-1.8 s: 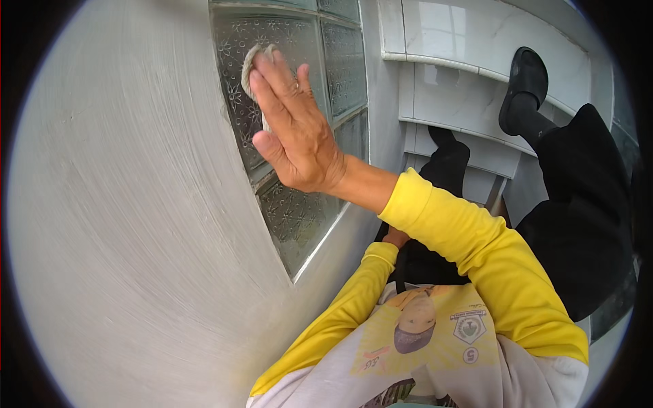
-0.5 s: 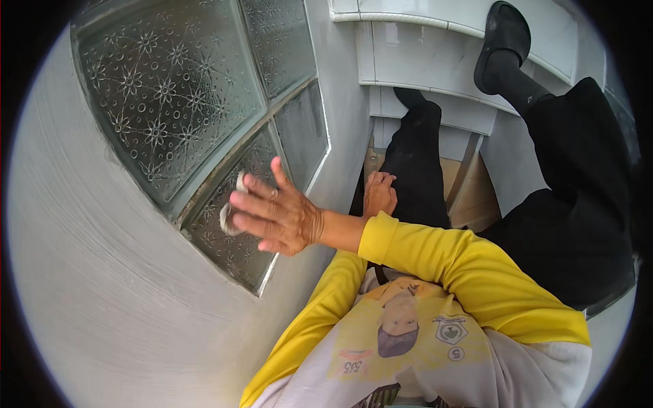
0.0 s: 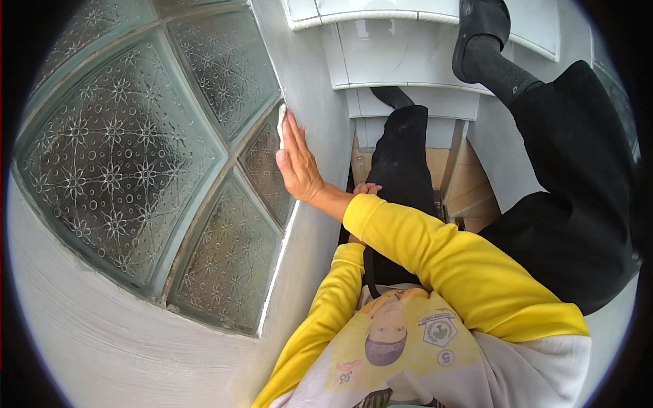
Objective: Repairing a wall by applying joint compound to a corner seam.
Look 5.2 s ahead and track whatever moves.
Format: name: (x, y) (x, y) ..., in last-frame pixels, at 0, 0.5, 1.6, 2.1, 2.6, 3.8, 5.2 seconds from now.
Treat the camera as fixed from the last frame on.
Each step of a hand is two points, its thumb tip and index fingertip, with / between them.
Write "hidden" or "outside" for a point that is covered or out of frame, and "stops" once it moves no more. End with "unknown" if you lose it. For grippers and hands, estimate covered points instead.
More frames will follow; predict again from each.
white work glove with blue cuff trim: (283, 124) (286, 141) (254, 190) (187, 61) (91, 168) (600, 141) hidden
left hand: (378, 202)/(380, 188) (378, 199)/(379, 187) (376, 200)/(377, 188) (379, 204)/(377, 192) (368, 198)/(364, 185) (582, 124)/(561, 104) unknown
right hand: (279, 151)/(285, 113) (281, 171)/(289, 129) (277, 243)/(258, 190) (206, 103)/(197, 55) (131, 218)/(92, 168) unknown

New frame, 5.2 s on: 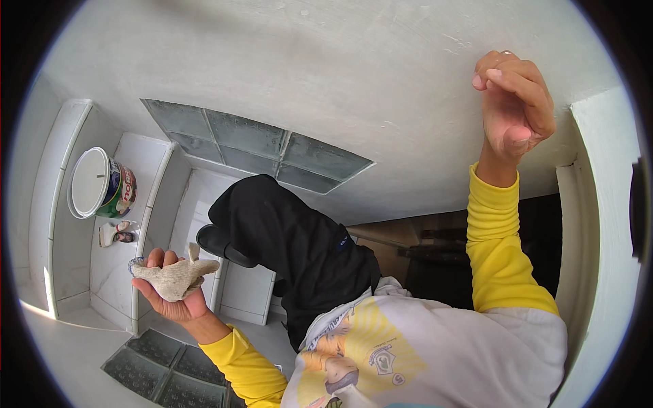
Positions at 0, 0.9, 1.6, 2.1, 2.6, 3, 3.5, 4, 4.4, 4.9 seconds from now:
white work glove with blue cuff trim: (175, 276) (251, 265) (301, 165) (315, 167) (344, 160) (293, 140) (295, 170) (311, 159) (257, 146) (238, 132)
left hand: (132, 283)/(148, 268) (249, 267)/(248, 268) (337, 168)/(326, 164) (361, 176)/(331, 158) (388, 184)/(365, 156) (352, 158)/(320, 130) (339, 173)/(309, 162) (354, 168)/(324, 150) (301, 148)/(270, 134) (272, 135)/(245, 115)
right hand: (518, 146)/(489, 69) (518, 145)/(483, 64) (524, 143)/(493, 74) (528, 123)/(496, 67) (530, 128)/(501, 68) (528, 117)/(502, 65) (530, 111)/(508, 63) (534, 117)/(512, 69) (521, 113)/(506, 67) (515, 114)/(502, 68)

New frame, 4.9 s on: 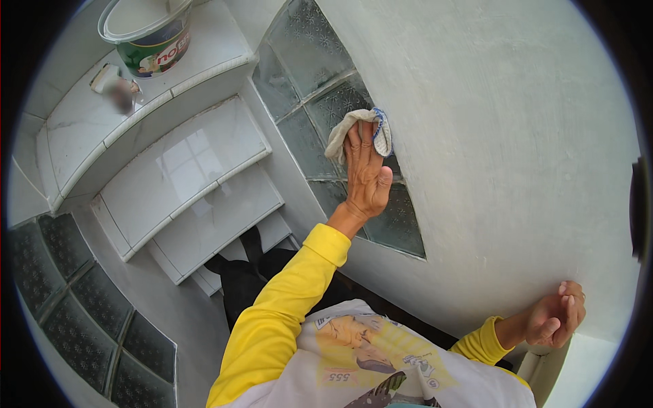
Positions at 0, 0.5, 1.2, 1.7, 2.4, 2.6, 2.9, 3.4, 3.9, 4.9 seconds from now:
white work glove with blue cuff trim: (358, 126) (303, 41) (285, 20) (284, 61) (257, 46) (291, 11) (265, 65) (276, 89) (257, 69) (262, 99)
left hand: (393, 169)/(376, 118) (333, 61)/(315, 33) (307, 31)/(300, 12) (299, 73)/(290, 58) (283, 41)/(271, 30) (326, 29)/(313, 5) (286, 63)/(272, 52) (300, 96)/(289, 79) (271, 69)/(264, 59) (277, 102)/(269, 94)
right hand: (556, 323)/(573, 296) (553, 322)/(572, 296) (553, 320)/(569, 296) (552, 319)/(568, 295) (552, 319)/(567, 293) (553, 318)/(570, 293) (554, 314)/(570, 290) (558, 307)/(569, 284) (559, 307)/(571, 285) (561, 299)/(571, 279)

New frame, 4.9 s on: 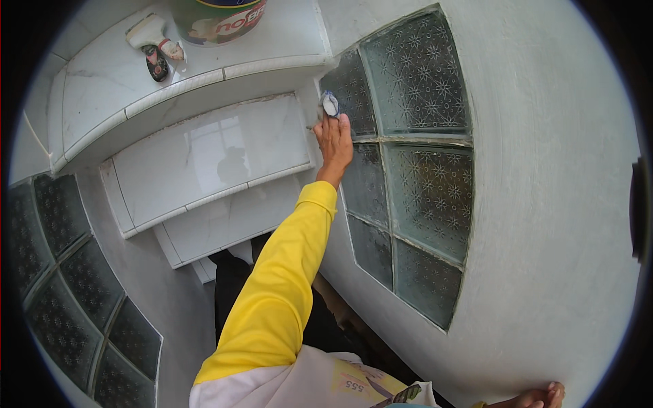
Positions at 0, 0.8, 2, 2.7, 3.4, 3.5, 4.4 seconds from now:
white work glove with blue cuff trim: (328, 108) (334, 75) (373, 202) (347, 143) (356, 201) (372, 234) (410, 179)
left hand: (344, 118)/(336, 105) (351, 88)/(346, 76) (390, 225)/(387, 195) (366, 157)/(353, 134) (374, 218)/(359, 193) (392, 253)/(377, 223) (434, 236)/(428, 180)

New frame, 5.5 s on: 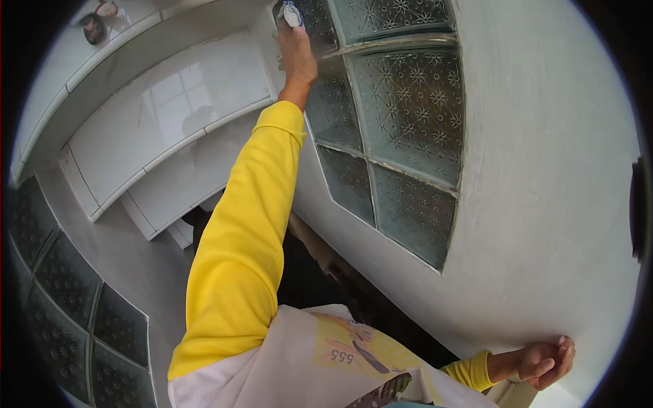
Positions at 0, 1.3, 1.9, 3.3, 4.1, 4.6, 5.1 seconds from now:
white work glove with blue cuff trim: (289, 17) (348, 217) (332, 207) (356, 213) (410, 206) outside (382, 8)
left hand: (326, 66)/(318, 51) (372, 244)/(360, 216) (358, 226)/(345, 205) (382, 251)/(371, 214) (423, 266)/(436, 232) outside (436, 52)/(414, 4)

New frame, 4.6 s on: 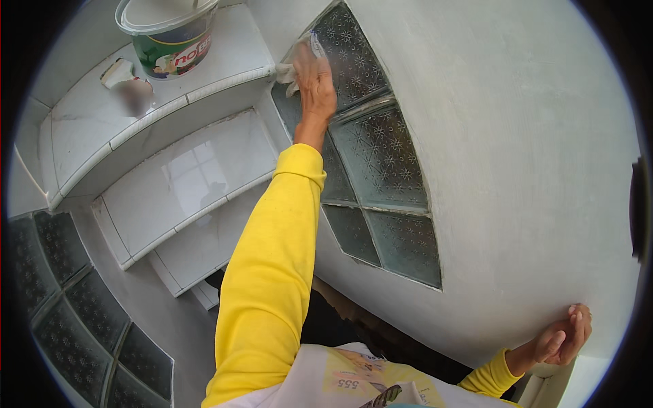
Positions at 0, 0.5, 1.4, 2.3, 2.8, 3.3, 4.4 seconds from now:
white work glove with blue cuff trim: (301, 61) (349, 82) (287, 274) (218, 334) (170, 386) (172, 406) (136, 378)
left hand: (324, 60)/(306, 44) (394, 107)/(372, 72) (281, 265)/(284, 257) (201, 345)/(205, 332) (218, 387)/(222, 382) (222, 392)/(227, 386) (220, 389)/(220, 381)
right hand: (563, 337)/(580, 314) (567, 328)/(580, 308) (562, 317)/(569, 289) (213, 340)/(211, 332) (174, 392)/(170, 387) (184, 405)/outside (151, 389)/(146, 388)

